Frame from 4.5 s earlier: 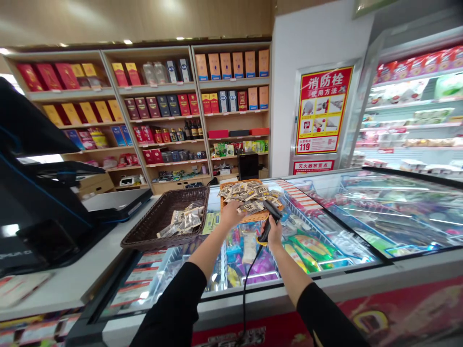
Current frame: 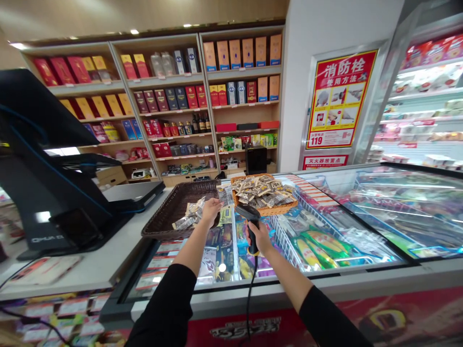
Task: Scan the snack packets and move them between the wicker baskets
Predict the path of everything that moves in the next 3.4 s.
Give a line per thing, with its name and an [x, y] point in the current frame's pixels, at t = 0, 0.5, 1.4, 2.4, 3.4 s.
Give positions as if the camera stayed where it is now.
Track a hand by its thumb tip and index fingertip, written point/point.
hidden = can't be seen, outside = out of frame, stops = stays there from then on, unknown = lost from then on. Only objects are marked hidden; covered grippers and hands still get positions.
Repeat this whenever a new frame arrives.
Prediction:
black and yellow barcode scanner: [250, 224] [247, 224] [287, 213] [280, 213] [249, 220]
small clear snack packet: hidden hidden hidden [238, 193] [224, 196]
left hand: [226, 203]/[219, 203] [226, 203]/[221, 204] [212, 203]/[215, 196] [236, 192]/[232, 196] [225, 200]/[222, 204]
right hand: [248, 222]/[247, 226] [244, 223]/[245, 228] [285, 208]/[284, 214] [280, 211]/[278, 215] [244, 221]/[246, 229]

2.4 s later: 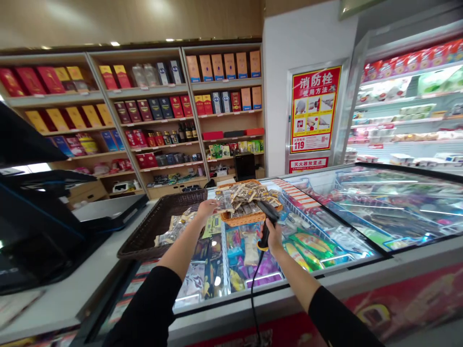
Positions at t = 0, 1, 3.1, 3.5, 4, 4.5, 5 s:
black and yellow barcode scanner: [266, 220] [235, 230] [269, 221] [239, 230] [237, 231] [239, 230] [247, 230]
small clear snack packet: [225, 202] [210, 206] hidden hidden hidden hidden hidden
small clear snack packet: hidden hidden hidden [210, 203] [211, 205] [211, 204] [180, 219]
left hand: [222, 202]/[219, 205] [211, 210]/[208, 215] unknown
right hand: [265, 217]/[265, 222] [231, 231]/[234, 240] [266, 218]/[265, 222] [236, 229]/[235, 234] [232, 233]/[235, 239] [236, 231]/[236, 235] [245, 228]/[245, 232]

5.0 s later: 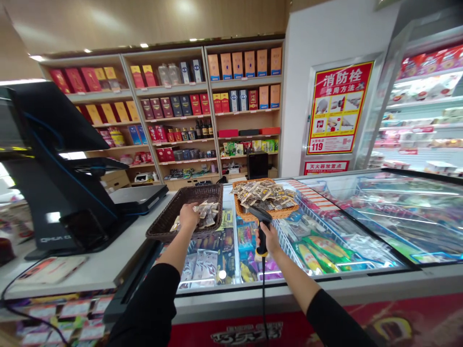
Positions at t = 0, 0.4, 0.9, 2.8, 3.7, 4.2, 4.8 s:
black and yellow barcode scanner: [262, 225] [284, 219] [278, 216] [270, 225] [282, 214] [270, 219] [250, 228]
left hand: [198, 211]/[198, 205] [238, 202]/[239, 195] [234, 188]/[235, 187] unknown
right hand: [261, 222]/[260, 227] [283, 214]/[282, 220] [277, 214]/[275, 220] [269, 223]/[268, 228] [280, 210]/[279, 216] [269, 218]/[268, 224] [247, 229]/[248, 234]

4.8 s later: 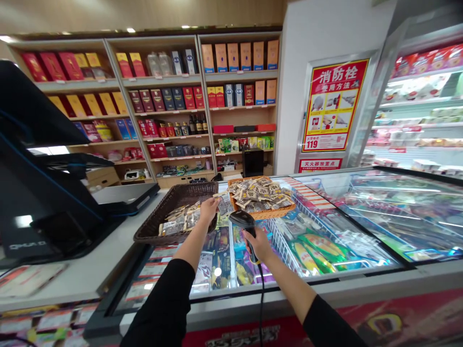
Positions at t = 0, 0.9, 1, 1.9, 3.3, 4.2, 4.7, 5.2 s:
black and yellow barcode scanner: [246, 229] [275, 216] [280, 216] [279, 217] [251, 227] [281, 219] [253, 221] [258, 223]
small clear snack packet: hidden hidden hidden [239, 199] [218, 204] hidden hidden hidden
left hand: [221, 198]/[219, 205] [219, 203]/[226, 197] [230, 201]/[237, 195] [233, 194]/[232, 194] [209, 196]/[211, 194] [248, 203]/[242, 200] [217, 199]/[217, 199] [223, 206]/[218, 199]
right hand: [243, 230]/[244, 236] [272, 215]/[272, 220] [279, 213]/[278, 219] [278, 214]/[277, 219] [250, 230]/[251, 234] [281, 216]/[277, 219] [251, 222]/[250, 225] [256, 224]/[256, 229]

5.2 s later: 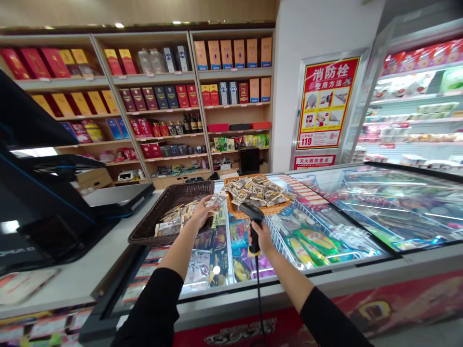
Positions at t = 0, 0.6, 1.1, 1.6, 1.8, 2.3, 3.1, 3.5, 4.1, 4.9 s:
black and yellow barcode scanner: [254, 221] [249, 223] [240, 225] [245, 224] [257, 220] [272, 214] [247, 220] [247, 223] [260, 220] [274, 212]
small clear snack packet: [215, 201] [218, 200] [217, 201] [212, 198] [193, 205] hidden hidden hidden hidden hidden
small clear snack packet: hidden hidden hidden hidden hidden hidden [218, 195] [220, 196] [206, 194] hidden
left hand: [220, 205]/[214, 198] [216, 198]/[214, 199] [215, 199]/[213, 199] [207, 197]/[207, 198] [193, 204]/[183, 198] [244, 199]/[243, 194] [220, 200]/[218, 200] [221, 201]/[218, 201] [200, 195]/[200, 188] [260, 203]/[257, 197]
right hand: [252, 222]/[253, 226] [246, 225]/[246, 229] [237, 231]/[239, 236] [243, 227]/[243, 232] [255, 219]/[254, 223] [272, 211]/[269, 216] [247, 222]/[247, 227] [244, 226]/[245, 232] [258, 219]/[258, 224] [274, 208]/[272, 214]

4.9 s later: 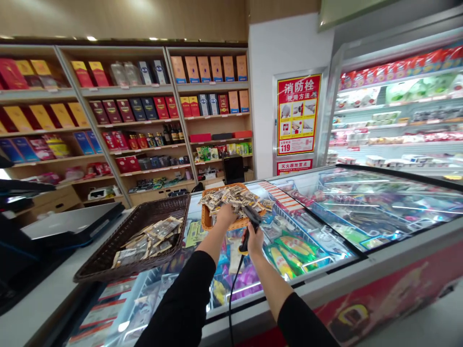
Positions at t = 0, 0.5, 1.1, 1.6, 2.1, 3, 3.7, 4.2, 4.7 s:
black and yellow barcode scanner: [250, 225] [251, 226] [245, 231] [244, 230] [226, 241] [223, 242] [233, 237] [244, 230] [235, 232]
small clear snack packet: hidden [219, 213] [214, 219] [227, 208] [201, 211] [199, 215] hidden hidden hidden
left hand: [238, 215]/[235, 209] [216, 210]/[217, 208] [210, 216]/[206, 218] [225, 218]/[222, 205] [200, 208]/[197, 208] [196, 215]/[196, 217] [162, 221]/[147, 216] [223, 219]/[217, 215] unknown
right hand: [249, 221]/[249, 226] [250, 221]/[248, 227] [243, 229]/[243, 233] [242, 228]/[242, 233] [223, 242]/[225, 246] [221, 247]/[223, 251] [230, 236]/[232, 242] [241, 226]/[242, 234] [231, 231]/[232, 238]

